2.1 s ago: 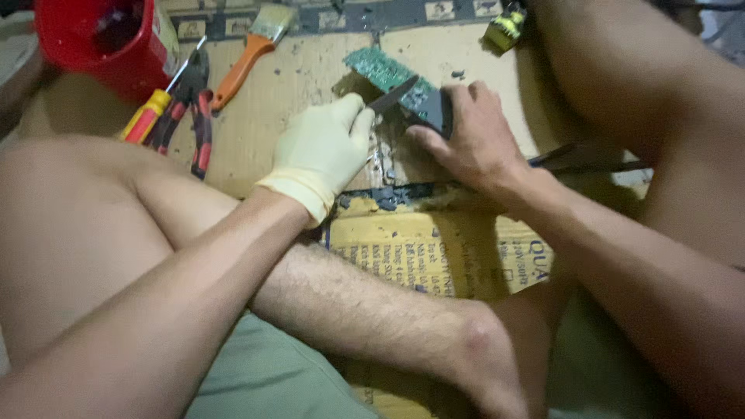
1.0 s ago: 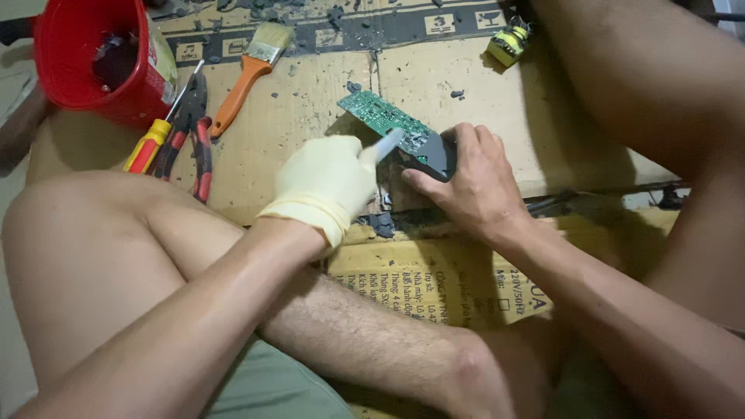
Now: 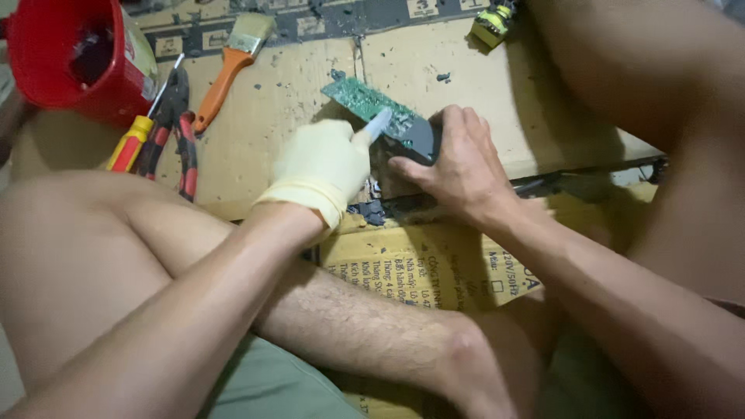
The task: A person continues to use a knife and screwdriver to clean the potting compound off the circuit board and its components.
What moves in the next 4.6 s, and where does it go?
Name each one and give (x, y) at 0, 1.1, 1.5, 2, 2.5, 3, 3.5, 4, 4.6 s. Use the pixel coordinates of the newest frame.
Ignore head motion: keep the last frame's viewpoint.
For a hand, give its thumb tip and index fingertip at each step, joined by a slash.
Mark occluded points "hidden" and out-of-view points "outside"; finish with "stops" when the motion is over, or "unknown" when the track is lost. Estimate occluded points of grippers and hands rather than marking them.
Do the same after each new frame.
green circuit board with gray potting compound: (403, 123) (399, 154) (397, 145) (398, 145) (396, 148) stops
yellow-handled knife: (369, 133) (364, 188) (357, 183) (360, 179) (359, 181) (361, 180) (359, 167) (353, 169) (347, 175)
left hand: (369, 135)/(357, 152) (370, 177)/(351, 191) (364, 172)/(347, 187) (367, 166)/(343, 177) (368, 174)/(349, 186) (372, 175)/(356, 187) (365, 163)/(345, 174) (360, 165)/(343, 180) (358, 171)/(340, 183)
right hand: (397, 168)/(435, 131) (392, 193)/(432, 152) (389, 183)/(433, 152) (392, 186)/(436, 153) stops

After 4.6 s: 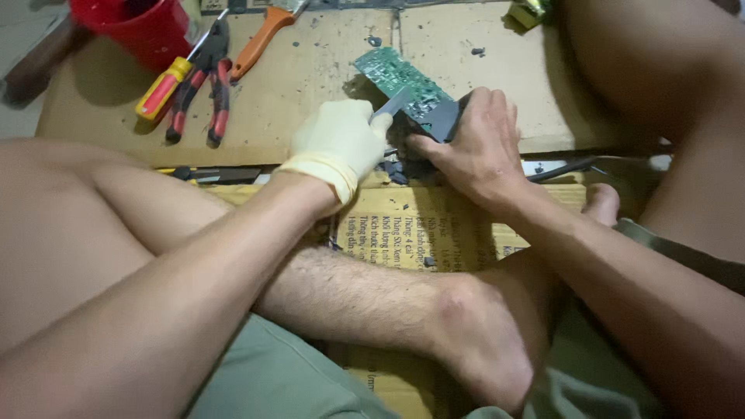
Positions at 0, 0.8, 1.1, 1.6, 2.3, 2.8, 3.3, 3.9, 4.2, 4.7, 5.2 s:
yellow-handled knife: (382, 113) (382, 107) (382, 109) (384, 105) (387, 101) (382, 108) (331, 110) (297, 140) stops
wooden-handled screwdriver with wrapped shaft: (368, 153) (368, 153) (368, 153) (368, 153) (368, 153) (368, 153) (368, 153) (380, 82) (376, 102) (402, 122) (409, 126)
left hand: (390, 118)/(368, 136) (384, 111)/(367, 129) (385, 112)/(368, 130) (388, 111)/(366, 129) (397, 107)/(388, 140) (392, 117)/(376, 136) (341, 121)/(318, 109) (373, 124)/(373, 127) (373, 140)/(384, 150) (390, 149)/(406, 144) (387, 148)/(409, 142)
right hand: (418, 142)/(464, 112) (411, 126)/(470, 105) (409, 123)/(470, 108) (417, 130)/(464, 107) (414, 129)/(465, 104) (416, 131)/(466, 105) (419, 133)/(468, 108) (428, 115)/(449, 122) (420, 146)/(450, 106) (415, 136)/(448, 105) (418, 154)/(450, 108)

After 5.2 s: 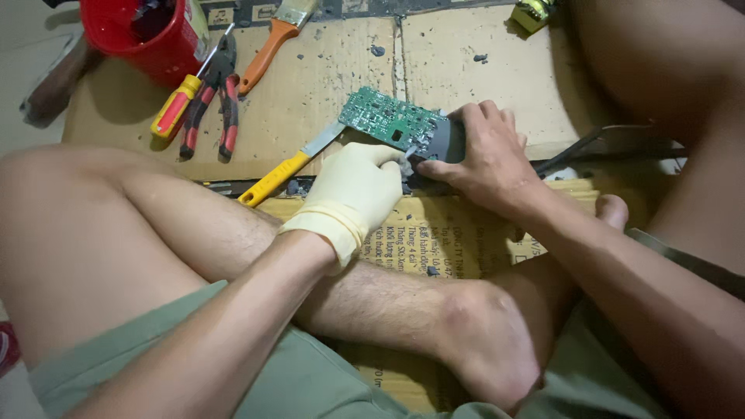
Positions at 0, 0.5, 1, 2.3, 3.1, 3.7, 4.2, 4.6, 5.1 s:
wooden-handled screwdriver with wrapped shaft: (404, 164) (399, 170) (404, 172) (388, 194) (403, 191) (379, 192) (368, 186) (380, 187) (400, 161)
left hand: (389, 164)/(411, 156) (396, 167)/(416, 160) (403, 165)/(412, 154) (383, 154)/(403, 187) (383, 135)/(398, 175) (370, 143)/(395, 187) (379, 181)/(376, 189) (393, 172)/(387, 180) (400, 157)/(410, 153)
right hand: (421, 166)/(452, 120) (426, 165)/(453, 119) (425, 166)/(452, 120) (470, 108)/(470, 85) (388, 160)/(382, 177) (386, 189)/(394, 181) (441, 118)/(461, 124) (413, 161)/(447, 119) (418, 163)/(448, 115)

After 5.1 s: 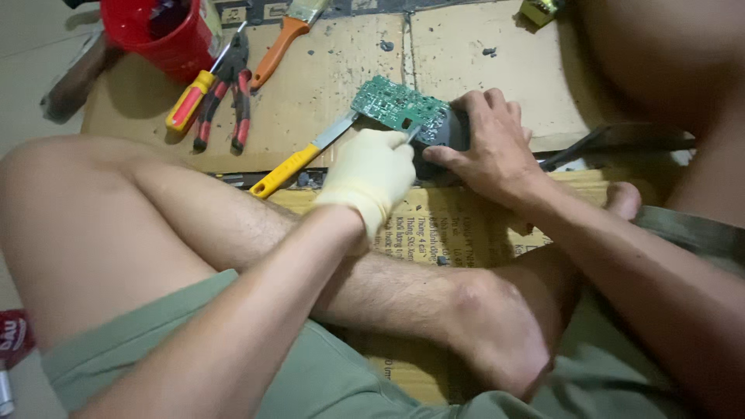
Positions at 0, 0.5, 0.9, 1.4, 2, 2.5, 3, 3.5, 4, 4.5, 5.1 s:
wooden-handled screwdriver with wrapped shaft: (410, 137) (410, 133) (408, 135) (405, 136) (405, 134) (397, 140) (406, 135) (402, 142) (401, 153) (400, 164) (401, 140)
left hand: (408, 147)/(418, 144) (404, 151)/(409, 150) (403, 153)/(405, 150) (401, 150)/(402, 151) (403, 156)/(406, 160) (394, 150)/(404, 147) (401, 152)/(401, 151) (403, 155)/(402, 164) (396, 157)/(394, 167) (403, 166)/(404, 173) (404, 149)/(407, 134)
right hand: (426, 154)/(455, 107) (427, 155)/(455, 109) (425, 154)/(453, 108) (424, 150)/(450, 107) (424, 152)/(451, 105) (424, 152)/(449, 105) (426, 151)/(447, 104) (424, 149)/(450, 107) (424, 149)/(450, 105) (424, 137)/(453, 104) (430, 112)/(451, 97)

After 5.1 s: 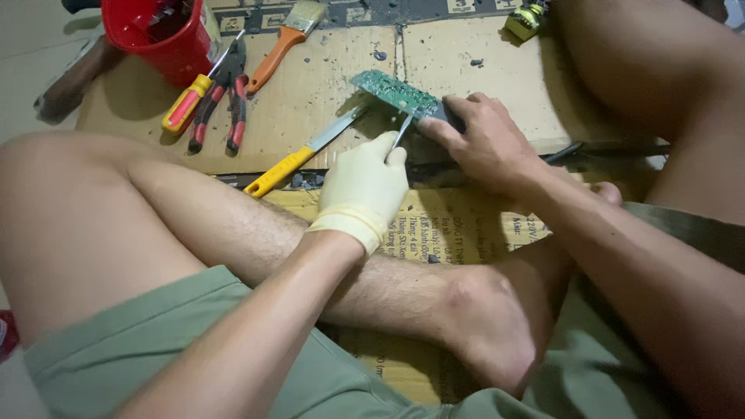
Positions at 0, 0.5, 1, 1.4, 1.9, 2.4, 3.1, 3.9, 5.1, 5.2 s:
wooden-handled screwdriver with wrapped shaft: (395, 142) (407, 127) (412, 125) (413, 120) (413, 113) (419, 119) (416, 118) (412, 117) (403, 121) (402, 121)
left hand: (397, 150)/(400, 137) (402, 133)/(415, 129) (412, 134)/(414, 145) (412, 129)/(407, 144) (416, 129)/(409, 143) (417, 132)/(410, 146) (432, 106)/(424, 122) (407, 128)/(403, 141) (396, 129)/(395, 137) (403, 146)/(403, 154)
right hand: (422, 115)/(442, 103) (455, 80)/(449, 117) (438, 81)/(446, 117) (435, 90)/(445, 117) (437, 94)/(449, 117) (436, 90)/(448, 117) (459, 93)/(448, 114) (445, 76)/(459, 112) (451, 86)/(454, 104) (446, 79)/(455, 101)

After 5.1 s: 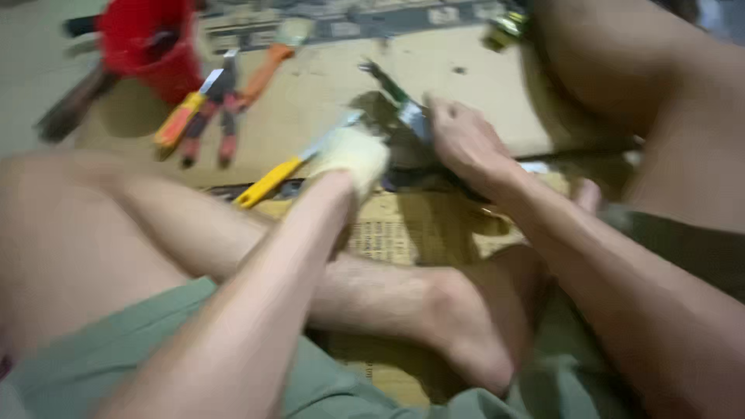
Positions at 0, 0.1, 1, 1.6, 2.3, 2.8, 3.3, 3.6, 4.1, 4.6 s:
green circuit board with gray potting compound: (416, 115) (413, 112) (414, 113) (411, 111) (414, 110) (413, 112) (416, 113) (414, 115) (402, 125) (403, 120)
yellow-handled knife: (297, 159) (297, 159) (297, 159) (297, 159) (297, 159) hidden hidden hidden (329, 140) (313, 156)
wooden-handled screwdriver with wrapped shaft: (393, 123) (393, 124) (391, 123) (390, 123) (390, 119) (390, 115) (373, 119) (379, 111) (317, 178) (317, 178)
left hand: (382, 138)/(383, 145) (389, 153)/(391, 161) (390, 134)/(387, 149) (394, 137)/(395, 155) (398, 118)/(398, 132) (395, 115)/(393, 129) (389, 121)/(378, 134) (388, 122)/(386, 139) (332, 155)/(330, 182) (298, 167)/(299, 161)
right hand: (430, 94)/(437, 110) (425, 88)/(438, 107) (427, 90)/(440, 113) (422, 88)/(435, 113) (423, 90)/(430, 123) (420, 92)/(431, 125) (418, 94)/(425, 122) (411, 96)/(427, 123) (414, 122)/(423, 139) (429, 105)/(434, 102)

